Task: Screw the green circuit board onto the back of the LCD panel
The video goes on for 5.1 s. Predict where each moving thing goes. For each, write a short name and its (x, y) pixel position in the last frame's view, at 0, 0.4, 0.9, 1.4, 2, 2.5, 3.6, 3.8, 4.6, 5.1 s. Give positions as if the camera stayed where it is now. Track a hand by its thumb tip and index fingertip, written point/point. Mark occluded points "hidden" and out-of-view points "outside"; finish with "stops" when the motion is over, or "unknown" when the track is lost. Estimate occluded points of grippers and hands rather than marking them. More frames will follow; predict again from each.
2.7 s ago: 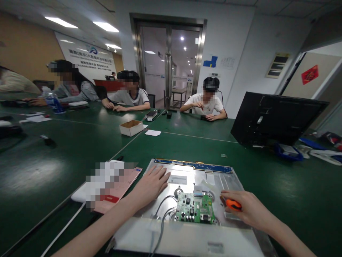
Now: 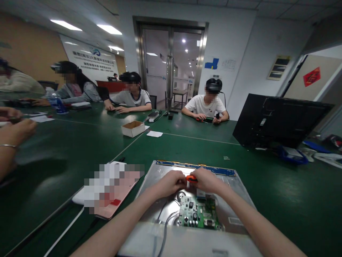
orange and black screwdriver: (191, 178) (185, 177) (214, 193) (222, 218) (224, 187) (227, 210) (237, 197) (247, 184) (238, 186) (244, 191)
green circuit board: (198, 213) (198, 213) (198, 213) (198, 212) (199, 187) (202, 209) stops
left hand: (182, 186)/(185, 188) (179, 182)/(179, 183) (178, 183)/(181, 182) (183, 187)/(187, 184) (181, 182)/(186, 183) (186, 183)/(186, 184) (176, 186)/(178, 181) (178, 189)/(180, 176) (188, 177)/(190, 179) (178, 179)/(183, 176)
right hand: (189, 185)/(188, 178) (183, 185)/(183, 178) (211, 198)/(210, 197) (228, 219)/(209, 206) (214, 189)/(217, 195) (227, 212)/(217, 212) (226, 200)/(218, 190) (231, 185)/(224, 186) (229, 185)/(222, 192) (232, 177)/(222, 191)

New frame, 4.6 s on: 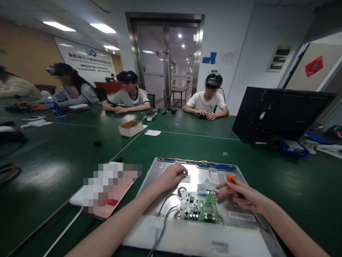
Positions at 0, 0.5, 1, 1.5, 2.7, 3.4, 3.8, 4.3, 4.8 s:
orange and black screwdriver: (234, 183) (240, 187) (237, 187) (245, 183) (209, 177) (208, 215) (226, 196) (227, 193) (232, 198)
green circuit board: (199, 208) (199, 208) (199, 208) (199, 208) (196, 186) (195, 207) (196, 208) (199, 211) (199, 211)
left hand: (185, 175)/(187, 176) (174, 177)/(179, 174) (177, 180)/(181, 179) (178, 185)/(181, 184) (178, 185)/(181, 183) (177, 185)/(181, 184) (179, 187)/(183, 186) (182, 194)/(186, 192) (185, 193)/(186, 189)
right hand: (225, 182)/(218, 189) (228, 173)/(218, 188) (230, 172)/(218, 190) (231, 171)/(225, 183) (204, 181)/(206, 186) (210, 221)/(204, 217) (213, 197)/(212, 197) (226, 195)/(220, 189) (229, 198)/(224, 190)

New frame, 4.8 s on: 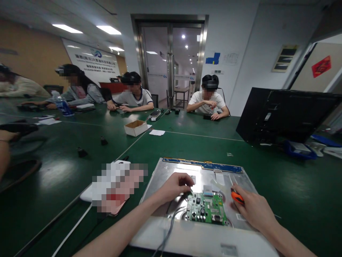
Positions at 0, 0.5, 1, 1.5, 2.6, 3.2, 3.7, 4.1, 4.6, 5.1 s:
orange and black screwdriver: (238, 198) (237, 182) (226, 153) (200, 182) (195, 185) (195, 171) (195, 170) (206, 161) (206, 170) (209, 168)
left hand: (192, 191)/(193, 188) (192, 191)/(195, 186) (192, 195)/(195, 195) (192, 192)/(194, 191) (190, 195)/(193, 190) (192, 177)/(188, 175) (192, 180)/(190, 177) (193, 189)/(195, 192) (194, 193)/(195, 194) (194, 192)/(194, 195)
right hand: (235, 198)/(230, 190) (226, 181)/(224, 184) (210, 145)/(206, 153) (202, 190)/(205, 191) (196, 195)/(197, 193) (190, 180)/(188, 173) (191, 179)/(190, 173) (197, 170)/(197, 166) (200, 177)/(196, 172) (200, 176)/(197, 171)

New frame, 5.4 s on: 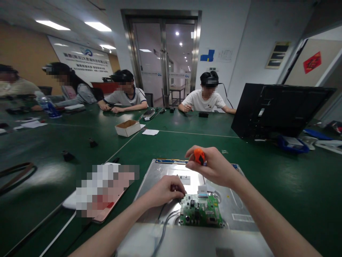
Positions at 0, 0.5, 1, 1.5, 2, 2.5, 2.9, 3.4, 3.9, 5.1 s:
orange and black screwdriver: (199, 156) (198, 160) (194, 163) (192, 167) (192, 168) (185, 173) stops
right hand: (185, 164)/(189, 166) (184, 167)/(192, 165) (188, 173)/(190, 161) (188, 176)/(187, 164) (188, 178)/(185, 166) (182, 182)/(181, 172) (185, 177)/(180, 168) (186, 179)/(180, 171) (183, 177)/(182, 172) (187, 180)/(183, 172)

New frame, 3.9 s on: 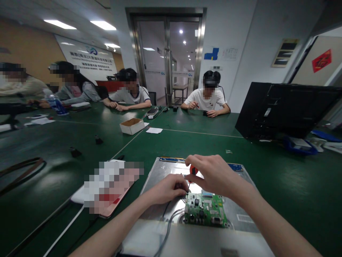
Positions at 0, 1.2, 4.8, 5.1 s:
orange and black screwdriver: (193, 171) (194, 171) (219, 191) (196, 167)
right hand: (189, 176)/(189, 171) (193, 178)/(189, 170) (207, 198)/(205, 190) (194, 174)/(191, 167)

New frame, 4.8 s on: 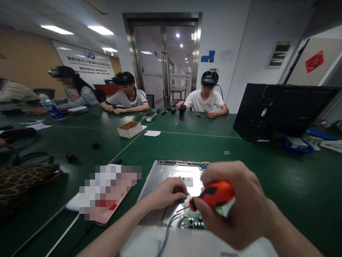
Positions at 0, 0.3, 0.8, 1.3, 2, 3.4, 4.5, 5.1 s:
orange and black screwdriver: (213, 196) (193, 171) (191, 170) (191, 172) (191, 172) (192, 174) stops
right hand: (202, 203)/(199, 195) (190, 178)/(187, 171) (189, 176)/(187, 170) (188, 180)/(187, 172) (191, 177)/(188, 171) (188, 179)/(190, 175) (191, 180)/(188, 174) (190, 178)/(189, 175)

